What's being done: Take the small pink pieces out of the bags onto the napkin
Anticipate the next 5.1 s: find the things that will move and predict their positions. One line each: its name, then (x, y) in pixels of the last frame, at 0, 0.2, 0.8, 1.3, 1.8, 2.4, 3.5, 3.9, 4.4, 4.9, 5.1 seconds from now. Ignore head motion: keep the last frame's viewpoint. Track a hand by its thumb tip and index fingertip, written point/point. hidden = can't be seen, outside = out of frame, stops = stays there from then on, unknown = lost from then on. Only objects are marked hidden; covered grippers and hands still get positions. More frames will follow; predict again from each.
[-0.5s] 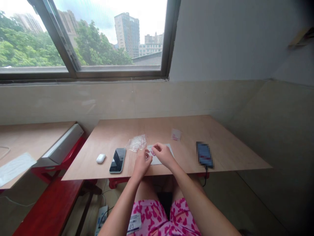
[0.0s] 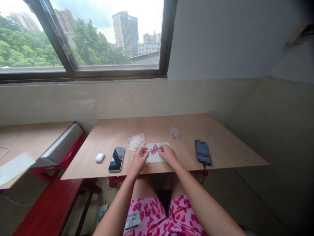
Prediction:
right hand: (161, 152)/(160, 151) (159, 151)/(159, 150) (153, 142)/(151, 143) (160, 147)/(159, 146) (159, 147)/(158, 148) (154, 147)/(153, 148) (157, 152)/(158, 153) (153, 143)/(152, 145) (155, 146)/(154, 147) (156, 152)/(156, 152) (156, 150)/(156, 151)

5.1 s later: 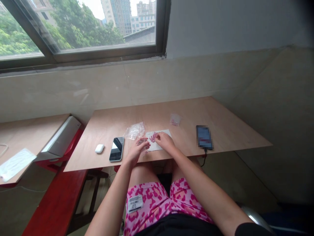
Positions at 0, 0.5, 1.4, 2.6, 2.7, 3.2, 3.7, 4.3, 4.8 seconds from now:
small clear zip bag: (147, 148) (146, 148) (147, 146) (168, 157) (168, 157) (169, 160) stops
left hand: (149, 142)/(148, 139) (149, 142)/(148, 140) (152, 143)/(151, 140) (161, 153)/(160, 153) (161, 152)/(161, 153) (166, 155)/(167, 156) (168, 157)/(168, 159) (167, 156)/(167, 157) (166, 155)/(166, 157)
right hand: (156, 138)/(156, 139) (155, 137)/(153, 138) (150, 135)/(148, 136) (173, 152)/(173, 155) (173, 153)/(173, 156) (171, 156)/(172, 158) (170, 157)/(171, 159) (170, 156)/(170, 158) (170, 155)/(169, 157)

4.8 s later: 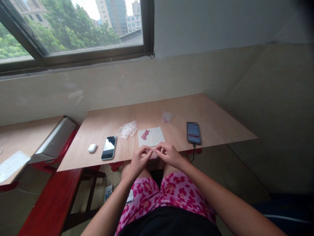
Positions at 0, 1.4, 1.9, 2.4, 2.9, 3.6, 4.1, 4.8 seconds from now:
small clear zip bag: (154, 155) (153, 151) (160, 136) (169, 118) stops
small clear zip bag: hidden hidden hidden hidden hidden (128, 133) (145, 141) (154, 157)
left hand: (152, 151)/(153, 152) (148, 147)/(148, 148) (144, 145)/(143, 140) (133, 142)/(137, 140) (124, 139)/(129, 130) (128, 140)/(132, 132) (148, 142)/(148, 138) unknown
right hand: (156, 150)/(156, 152) (158, 146)/(159, 148) (160, 133)/(160, 132) (171, 122)/(172, 120) (161, 151)/(160, 150) (163, 159)/(160, 157) (163, 150)/(158, 145) (161, 167)/(152, 162)

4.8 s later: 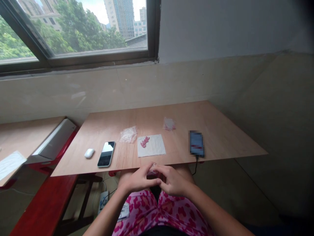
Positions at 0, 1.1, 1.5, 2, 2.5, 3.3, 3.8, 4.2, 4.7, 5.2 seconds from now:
small clear zip bag: (153, 170) (150, 170) (141, 152) (137, 150) (137, 151) (134, 150) (134, 150) (134, 150) (133, 150) (131, 150)
right hand: (159, 182)/(150, 176) (155, 184)/(146, 176) (155, 151)/(151, 149) (150, 139)/(148, 138) (144, 134)/(143, 137) (143, 146)/(145, 146) (144, 146)/(145, 148) (139, 140)/(139, 143) (142, 143)/(142, 145) (149, 138)/(148, 138)

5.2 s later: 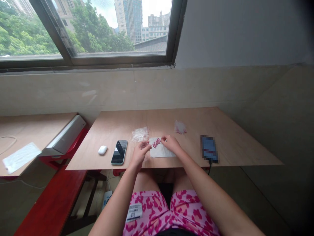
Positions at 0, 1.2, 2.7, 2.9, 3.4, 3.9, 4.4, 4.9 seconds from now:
small clear zip bag: (148, 149) (149, 151) (150, 150) (150, 150) (150, 150) (150, 150) (152, 150) (166, 159)
left hand: (152, 145)/(150, 144) (150, 143)/(149, 140) (153, 148)/(152, 144) (153, 148)/(152, 145) (153, 148)/(152, 144) (153, 148)/(152, 144) (156, 149)/(154, 142) (170, 162)/(168, 153)
right hand: (163, 140)/(161, 140) (158, 147)/(159, 148) (161, 144)/(161, 143) (160, 143)/(160, 144) (156, 140)/(155, 141) (160, 143)/(160, 143) (158, 141)/(156, 142) (170, 160)/(170, 161)

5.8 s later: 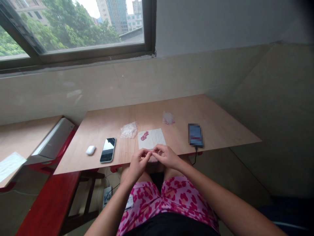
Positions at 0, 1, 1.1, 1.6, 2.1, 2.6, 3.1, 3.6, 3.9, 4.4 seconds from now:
small clear zip bag: (153, 158) (152, 154) (152, 154) (153, 153) (152, 151) (167, 121) (168, 117) stops
small clear zip bag: hidden hidden hidden hidden hidden hidden hidden (130, 132) (130, 133) (154, 149)
left hand: (152, 153)/(153, 155) (150, 152)/(150, 154) (150, 152)/(150, 153) (150, 152)/(150, 154) (147, 149)/(147, 150) (146, 149)/(142, 142) (126, 141)/(131, 133) (130, 138)/(130, 133) (129, 136)/(130, 135) (154, 153)/(152, 149)
right hand: (153, 154)/(154, 155) (154, 151)/(155, 152) (155, 150)/(155, 152) (154, 150)/(154, 152) (155, 148)/(156, 149) (168, 120)/(168, 121) (169, 128)/(169, 129) (164, 150)/(162, 150) (163, 153)/(161, 154) (162, 160)/(157, 151)

